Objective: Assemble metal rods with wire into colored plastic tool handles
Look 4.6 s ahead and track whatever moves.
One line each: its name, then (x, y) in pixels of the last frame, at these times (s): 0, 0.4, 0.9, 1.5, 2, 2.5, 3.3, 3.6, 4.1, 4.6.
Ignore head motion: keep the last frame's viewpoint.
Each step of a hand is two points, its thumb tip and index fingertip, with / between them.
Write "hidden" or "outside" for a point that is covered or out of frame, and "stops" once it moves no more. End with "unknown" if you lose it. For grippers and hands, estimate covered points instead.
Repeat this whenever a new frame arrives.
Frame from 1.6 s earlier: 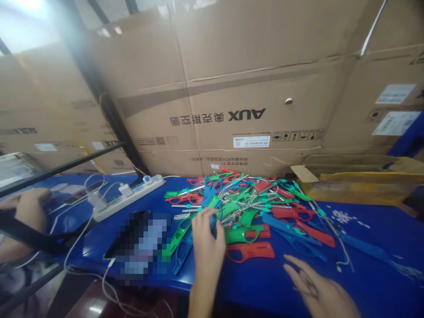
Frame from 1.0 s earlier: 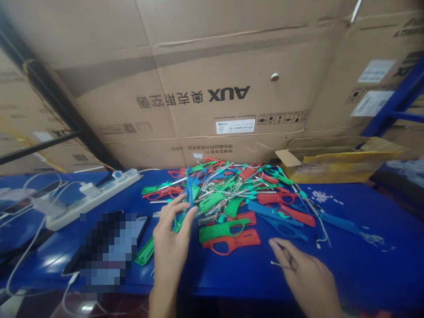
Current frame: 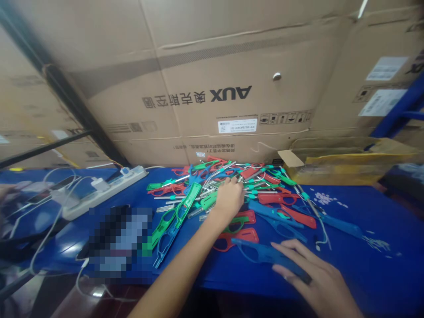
blue plastic handle shell: (268, 256) (255, 256) (255, 256) (255, 256) (255, 256) (255, 256) (255, 256) (255, 256) (255, 256) (252, 253)
metal rod with teal collar and white wire: (237, 179) (241, 165) (205, 174) (221, 205) (230, 223) (218, 228) (236, 258) (224, 247) (226, 247) (227, 250)
thin dark hand tool with metal tip: (291, 268) (288, 269) (282, 254) (274, 233) (288, 246) (282, 257) (270, 271) (287, 260) (284, 266) (289, 266)
left hand: (252, 186)/(249, 180) (236, 170)/(237, 173) (214, 183)/(221, 185) (232, 207)/(233, 205) (243, 226)/(243, 222) (244, 234)/(230, 228) (230, 266)/(245, 247) (213, 256)/(232, 242) (219, 252)/(234, 240) (219, 255)/(232, 244)
right hand: (277, 263)/(270, 245) (274, 258)/(269, 239) (256, 236)/(254, 219) (250, 220)/(245, 220) (265, 233)/(259, 229) (257, 242)/(250, 237) (243, 262)/(244, 260) (260, 252)/(259, 245) (265, 251)/(263, 249) (268, 257)/(264, 249)

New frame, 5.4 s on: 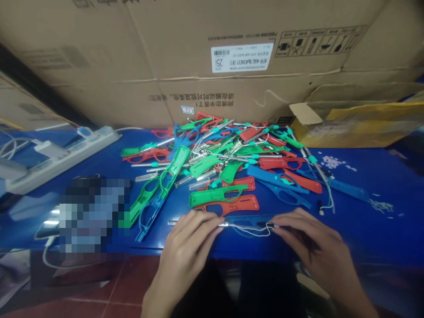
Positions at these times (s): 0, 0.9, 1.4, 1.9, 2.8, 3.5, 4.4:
metal rod with teal collar and white wire: (221, 224) (222, 219) (222, 213) (222, 213) (217, 219) (227, 227) (228, 218)
thin dark hand tool with metal tip: (301, 237) (295, 238) (292, 234) (294, 235) (294, 242) (294, 242) (290, 239)
left hand: (217, 229)/(226, 221) (218, 226)/(226, 219) (217, 225)/(226, 218) (217, 225)/(226, 218) (222, 222)/(226, 224) (225, 232)/(230, 231) (226, 221)/(233, 218)
right hand: (276, 228)/(272, 225) (271, 227)/(268, 224) (271, 228)/(271, 227) (272, 229)/(267, 223) (273, 230)/(264, 226) stops

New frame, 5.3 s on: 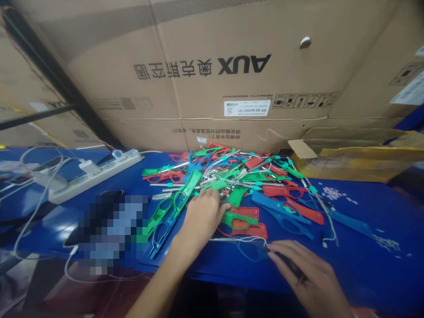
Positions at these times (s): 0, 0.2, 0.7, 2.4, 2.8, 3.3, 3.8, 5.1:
metal rod with teal collar and white wire: (224, 239) (224, 239) (224, 239) (224, 239) (224, 239) (224, 239) (224, 239) (207, 234)
small teal plastic trigger: hidden hidden hidden (257, 278) (257, 255) (253, 245) stops
left hand: (226, 205)/(219, 205) (224, 205)/(220, 205) (213, 193)/(211, 196) (255, 277)/(263, 270) (245, 255)/(258, 248) (244, 240)/(245, 244) (245, 238)/(246, 242) (246, 241)/(252, 244)

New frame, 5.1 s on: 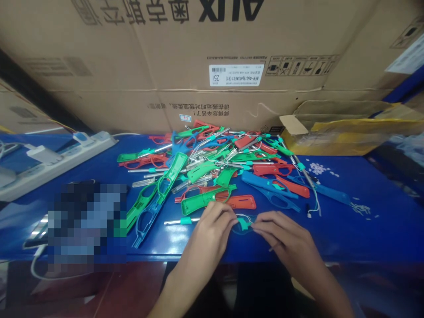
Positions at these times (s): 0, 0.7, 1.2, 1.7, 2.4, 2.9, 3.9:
metal rod with teal collar and white wire: (193, 220) (192, 221) (190, 221) (186, 220) (187, 220) (188, 217) (180, 215)
thin dark hand tool with metal tip: (274, 245) (272, 240) (265, 254) (266, 257) (266, 257) (265, 256) (272, 259)
left hand: (236, 220)/(241, 223) (231, 222)/(240, 221) (230, 220)/(239, 217) (237, 228)/(238, 217) (228, 216)/(233, 217) (224, 212)/(228, 216) (226, 227)/(232, 216)
right hand: (261, 229)/(251, 231) (256, 232)/(251, 230) (262, 231)/(245, 222) (266, 231)/(244, 227) (280, 233)/(244, 226) (277, 233)/(243, 227) (266, 234)/(245, 231)

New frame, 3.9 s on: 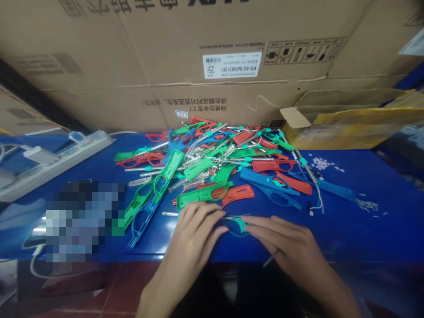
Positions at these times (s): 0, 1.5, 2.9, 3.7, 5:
metal rod with teal collar and white wire: (175, 215) (184, 218) (210, 219) (217, 218) (220, 223)
small teal plastic trigger: (240, 225) (242, 222) (239, 225) (244, 224) (249, 221)
thin dark hand tool with metal tip: (270, 259) (276, 234) (267, 261) (265, 259) (253, 260)
left hand: (222, 226)/(229, 214) (231, 219)/(237, 222) (206, 218)/(212, 217) (213, 218)/(219, 219) (220, 225)/(218, 225)
right hand: (265, 233)/(242, 229) (254, 231)/(249, 231) (251, 233)/(240, 229) (246, 241)/(244, 227) (240, 237)/(234, 219)

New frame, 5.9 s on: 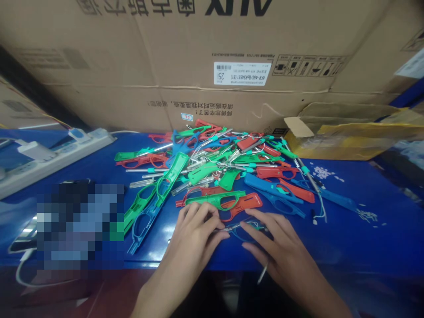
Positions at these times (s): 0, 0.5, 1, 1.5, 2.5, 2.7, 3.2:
blue plastic handle shell: (244, 230) (246, 230) (248, 226) (249, 226) stops
metal rod with teal collar and white wire: (224, 230) (225, 229) (226, 229) (227, 228) (186, 232) stops
thin dark hand tool with metal tip: (263, 273) (259, 269) (267, 255) (270, 264) (265, 258) stops
left hand: (226, 231)/(224, 231) (226, 230)/(225, 231) (228, 230)/(226, 230) (230, 228)/(229, 229) (240, 229)/(247, 224) stops
right hand: (246, 243)/(240, 226) (246, 243)/(235, 226) (248, 236)/(252, 220) (250, 237)/(254, 225) stops

